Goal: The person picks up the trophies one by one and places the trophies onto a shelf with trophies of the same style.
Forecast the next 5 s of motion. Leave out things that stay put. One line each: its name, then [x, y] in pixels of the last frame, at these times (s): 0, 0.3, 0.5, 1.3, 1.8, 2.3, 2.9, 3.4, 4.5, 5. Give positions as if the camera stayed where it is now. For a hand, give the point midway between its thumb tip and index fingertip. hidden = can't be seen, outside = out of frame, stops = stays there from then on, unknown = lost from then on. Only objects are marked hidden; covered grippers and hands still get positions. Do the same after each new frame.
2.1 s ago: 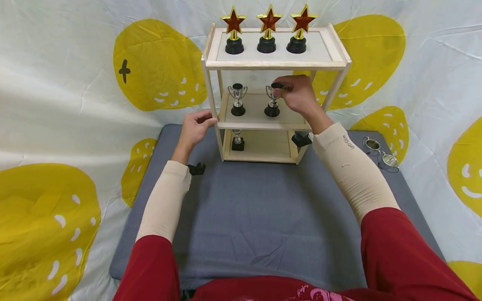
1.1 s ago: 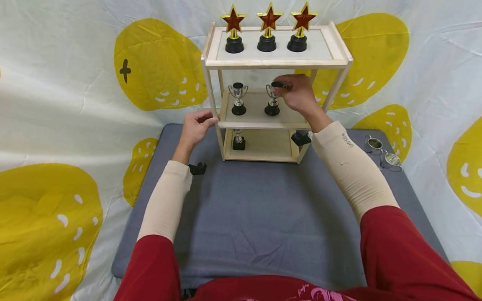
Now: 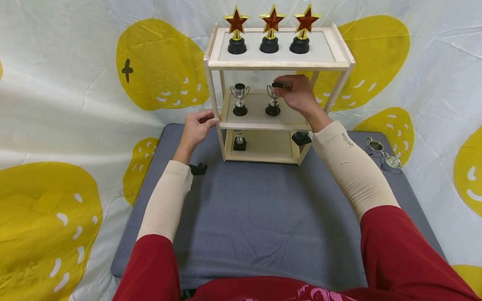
right hand: [278, 84] [278, 85] [277, 85] [277, 85] [279, 84] [288, 88] [299, 103] [306, 113] [323, 126] [329, 130]

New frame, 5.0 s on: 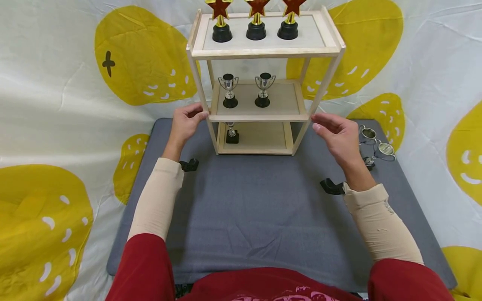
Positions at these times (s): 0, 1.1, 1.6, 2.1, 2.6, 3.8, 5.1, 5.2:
right hand: [321, 120] [337, 127] [347, 127] [364, 127] [379, 130] [392, 141] [389, 146] [389, 146]

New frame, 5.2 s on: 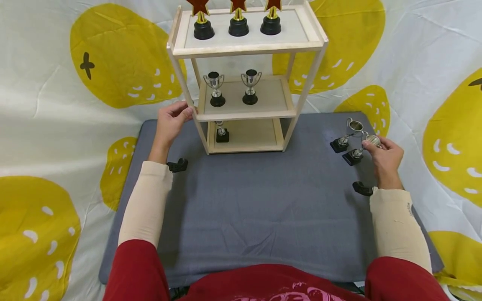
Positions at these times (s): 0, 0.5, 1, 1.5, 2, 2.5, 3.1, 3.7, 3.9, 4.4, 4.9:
silver cup trophy with square black base: [361, 150] [361, 151] [361, 154] [363, 154] [343, 155] [316, 159] [300, 158] [295, 155] [293, 154] [291, 152] [285, 153]
right hand: [376, 138] [377, 140] [378, 141] [377, 141] [354, 145] [327, 150] [309, 148] [303, 146] [303, 145] [298, 144] [293, 144]

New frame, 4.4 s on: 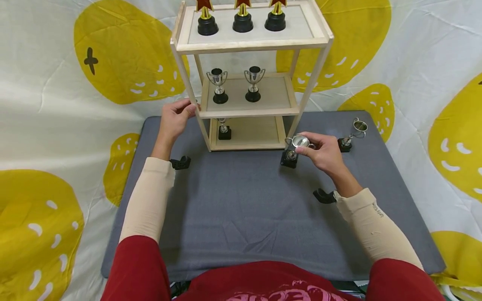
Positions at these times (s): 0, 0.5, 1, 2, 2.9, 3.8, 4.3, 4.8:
silver cup trophy with square black base: [294, 150] [290, 151] [285, 152] [277, 150] [272, 148] [268, 147] [266, 145] [262, 145]
right hand: [301, 143] [296, 143] [291, 143] [283, 142] [276, 141] [271, 139] [268, 138] [265, 138]

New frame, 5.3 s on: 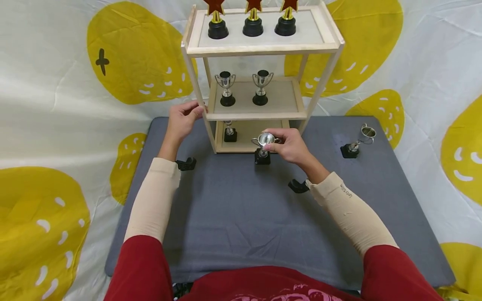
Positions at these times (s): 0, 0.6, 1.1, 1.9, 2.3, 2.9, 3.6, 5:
silver cup trophy with square black base: [264, 148] [262, 147] [262, 146] [260, 145] [259, 143] [258, 141] stops
right hand: [267, 141] [265, 139] [265, 138] [263, 137] [262, 135] [263, 132] [260, 130] [260, 127]

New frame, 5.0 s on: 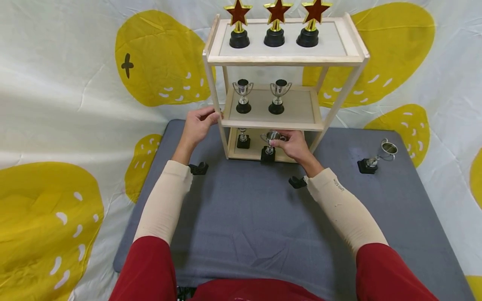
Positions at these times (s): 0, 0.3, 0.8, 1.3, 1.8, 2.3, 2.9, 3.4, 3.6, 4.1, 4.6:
silver cup trophy with square black base: [270, 146] [270, 144] [270, 143] [269, 143] [268, 142] [267, 141] [267, 139] stops
right hand: [275, 135] [274, 134] [275, 133] [274, 130] [274, 129] [275, 126] [272, 126] [272, 122] stops

